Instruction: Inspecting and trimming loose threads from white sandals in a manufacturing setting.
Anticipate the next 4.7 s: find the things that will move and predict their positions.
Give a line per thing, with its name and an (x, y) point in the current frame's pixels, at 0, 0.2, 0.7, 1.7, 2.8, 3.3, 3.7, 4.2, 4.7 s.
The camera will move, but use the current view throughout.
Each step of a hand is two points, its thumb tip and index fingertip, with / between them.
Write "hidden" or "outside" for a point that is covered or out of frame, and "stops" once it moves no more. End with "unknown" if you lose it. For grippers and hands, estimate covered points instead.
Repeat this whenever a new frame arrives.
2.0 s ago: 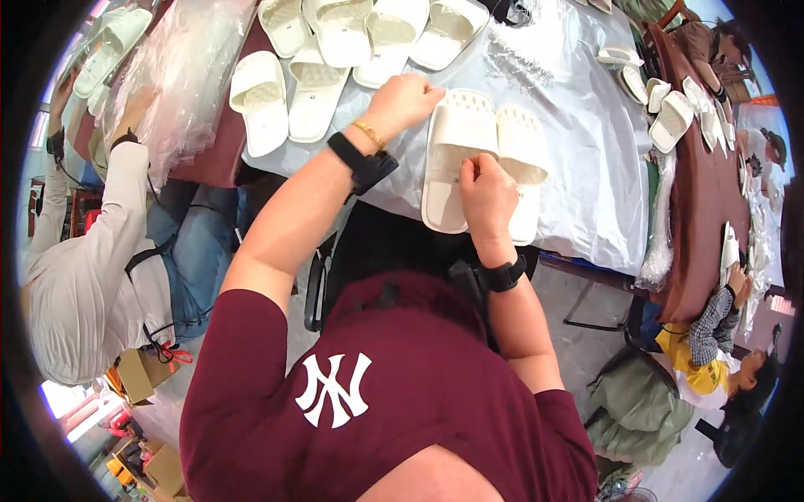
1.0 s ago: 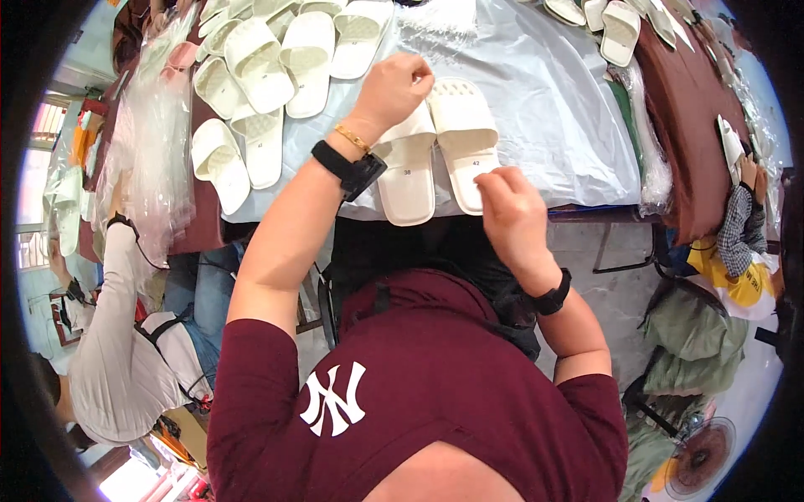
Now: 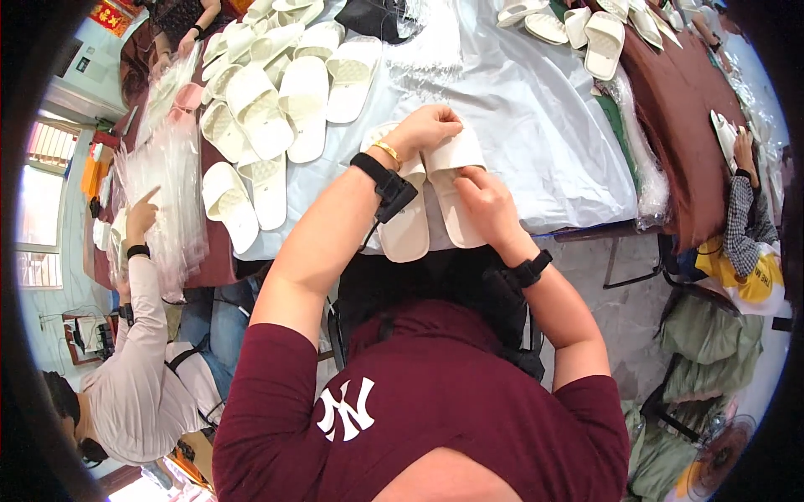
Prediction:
white slide sandal: (404, 220) (404, 220) (404, 220) (404, 220) (404, 220) (404, 220) (404, 220) (404, 220) (391, 177)
white slide sandal: (457, 173) (456, 173) (450, 193) (450, 193) (450, 193) (450, 193) (450, 193) (450, 193) (458, 183)
left hand: (460, 130)/(460, 132) (459, 122)/(458, 123) (438, 119)/(439, 121) (421, 118)/(427, 120) (427, 131)/(430, 136) (431, 131)/(423, 131) (429, 134)/(425, 132) (419, 138)/(414, 132) (442, 184)/(415, 185)
right hand: (465, 190)/(462, 183) (470, 184)/(467, 172) (439, 125)/(439, 119) (442, 129)/(440, 125) (440, 132)/(439, 129) (440, 137)/(438, 132) (438, 140)/(438, 136) (436, 130)/(438, 121) (484, 147)/(481, 144)

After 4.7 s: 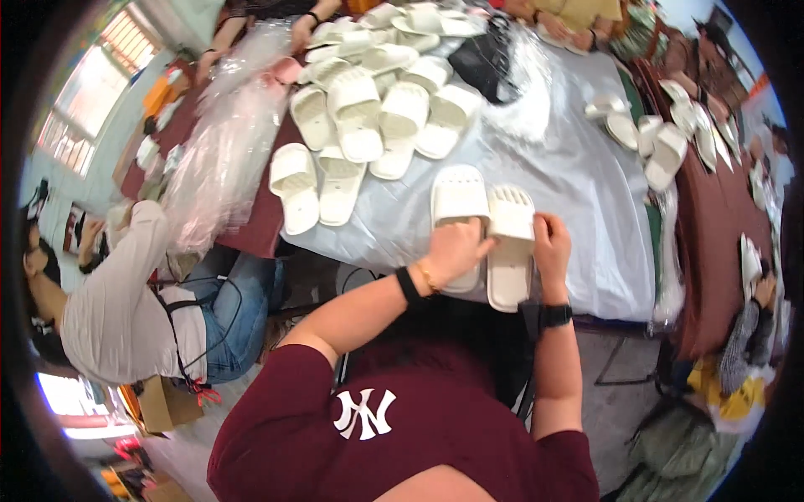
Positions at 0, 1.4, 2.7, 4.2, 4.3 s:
white slide sandal: (459, 220) (265, 57) stops
white slide sandal: (510, 245) hidden (233, 79) stops
white slide sandal: (622, 129) (624, 130) (564, 177) (467, 233) (469, 230)
left hand: (496, 241)/(472, 234) (477, 260)/(476, 253) (513, 275)/(487, 189) (405, 205)/(439, 214) (408, 208)/(433, 213)
right hand: (541, 220)/(538, 217) (630, 143)/(621, 150) (634, 209)/(612, 202) (512, 233)/(513, 209) (519, 229)/(522, 206)

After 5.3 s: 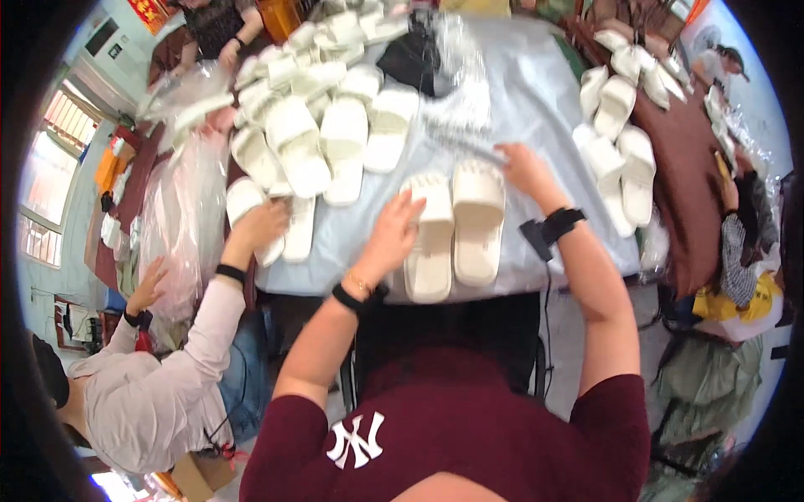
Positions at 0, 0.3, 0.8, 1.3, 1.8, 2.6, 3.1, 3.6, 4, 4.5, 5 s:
white slide sandal: (430, 236) (426, 258) (417, 250) (417, 250) (417, 250) (417, 250) (420, 248) (435, 256) stops
thin plastic loop tie: hidden hidden hidden (499, 212) (477, 236) hidden hidden hidden hidden hidden hidden
left hand: (415, 229)/(425, 201) (450, 240)/(450, 194) (469, 230)/(470, 183) (484, 228)/(481, 187) (470, 241)/(472, 235) (389, 222)/(389, 213) (406, 190)/(395, 203) (392, 170)/(389, 173) (447, 171)/(443, 168) (475, 183)/(471, 183) (479, 181)/(479, 182)
right hand: (507, 168)/(499, 151) (495, 158)/(482, 145) (496, 155)/(493, 156) (507, 214)/(506, 213) (486, 243)/(482, 236) (487, 269)/(488, 272) (445, 238)/(449, 245) (499, 255)/(501, 257) (473, 277)/(470, 272) (479, 239)/(473, 233) (491, 230)/(485, 221)

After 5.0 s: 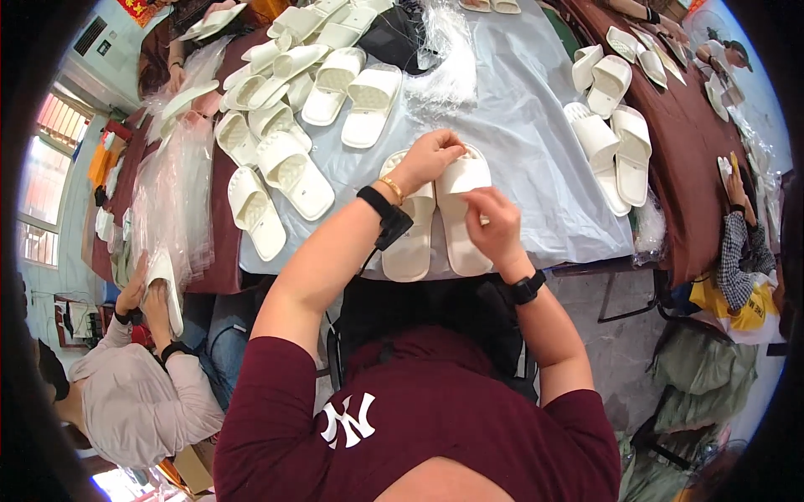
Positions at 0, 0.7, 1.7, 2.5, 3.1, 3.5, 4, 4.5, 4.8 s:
white slide sandal: (465, 203) (443, 224) stops
left hand: (462, 151)/(463, 153) (442, 158)/(445, 159) (435, 153)/(438, 155) (434, 158)/(435, 162) (435, 160)/(436, 166) (435, 162)/(440, 166) stops
right hand: (474, 203)/(466, 193) (453, 153)/(447, 151) (449, 159)/(446, 155) (445, 164)/(444, 160) (445, 165)/(444, 159) (444, 166)/(443, 150) (453, 166)/(451, 163) (451, 171)/(450, 168) (446, 175)/(449, 167)

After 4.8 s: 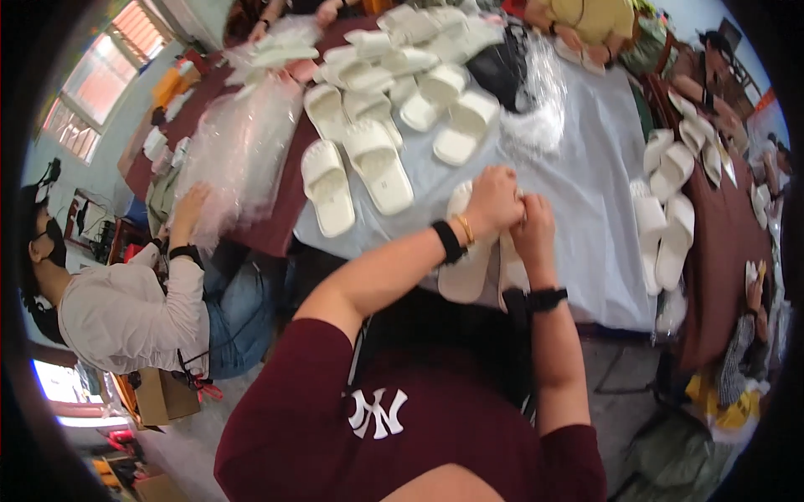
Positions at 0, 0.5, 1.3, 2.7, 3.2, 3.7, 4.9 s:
white slide sandal: (466, 257) (466, 257) (466, 257) (466, 257) (466, 257) (466, 257) (464, 241)
white slide sandal: (513, 266) (513, 266) (513, 266) (513, 266) (513, 266) (513, 266) (525, 235)
left hand: (515, 199)/(510, 198) (479, 129)/(481, 138) (478, 139)/(483, 135) (468, 152)/(473, 149) (487, 164)/(491, 161) (475, 135)/(483, 130) (501, 242)/(502, 206)
right hand: (516, 211)/(521, 205) (476, 236)/(478, 216) (448, 247)/(444, 243) (481, 253)/(478, 249) (454, 253)/(452, 251) (460, 241)/(464, 245) (512, 251)/(510, 242)

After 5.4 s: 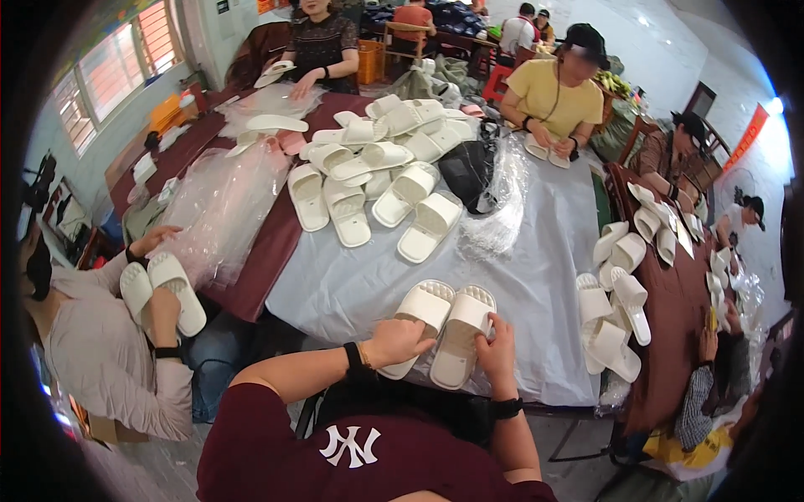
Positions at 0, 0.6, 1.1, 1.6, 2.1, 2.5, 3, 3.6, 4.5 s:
white slide sandal: (415, 326) (372, 255) hidden hidden hidden hidden hidden hidden hidden
white slide sandal: (462, 335) (408, 269) hidden hidden hidden hidden hidden hidden hidden
white slide sandal: (613, 350) (613, 350) (620, 355) (600, 341) (609, 330) (633, 306) (428, 331) (419, 319) (425, 321)
white slide sandal: (631, 302) (631, 302) (631, 302) (624, 292) (623, 299) (655, 297) (481, 311) (463, 330) (467, 333)
left hand: (435, 345)/(417, 334) (393, 256)/(382, 260) (367, 236)/(362, 217) (391, 318)/(389, 306) (401, 329)/(401, 320) (399, 329)/(403, 320) (415, 304)/(406, 291) (413, 308)/(409, 282) (413, 317)/(416, 295)
right hand: (480, 337)/(491, 316) (484, 348)/(489, 333) (597, 337)/(610, 325) (623, 328)/(631, 299) (627, 316)/(630, 308) (649, 320)/(651, 319) (486, 332)/(492, 323) (489, 325)/(491, 311) (496, 298)/(487, 281)

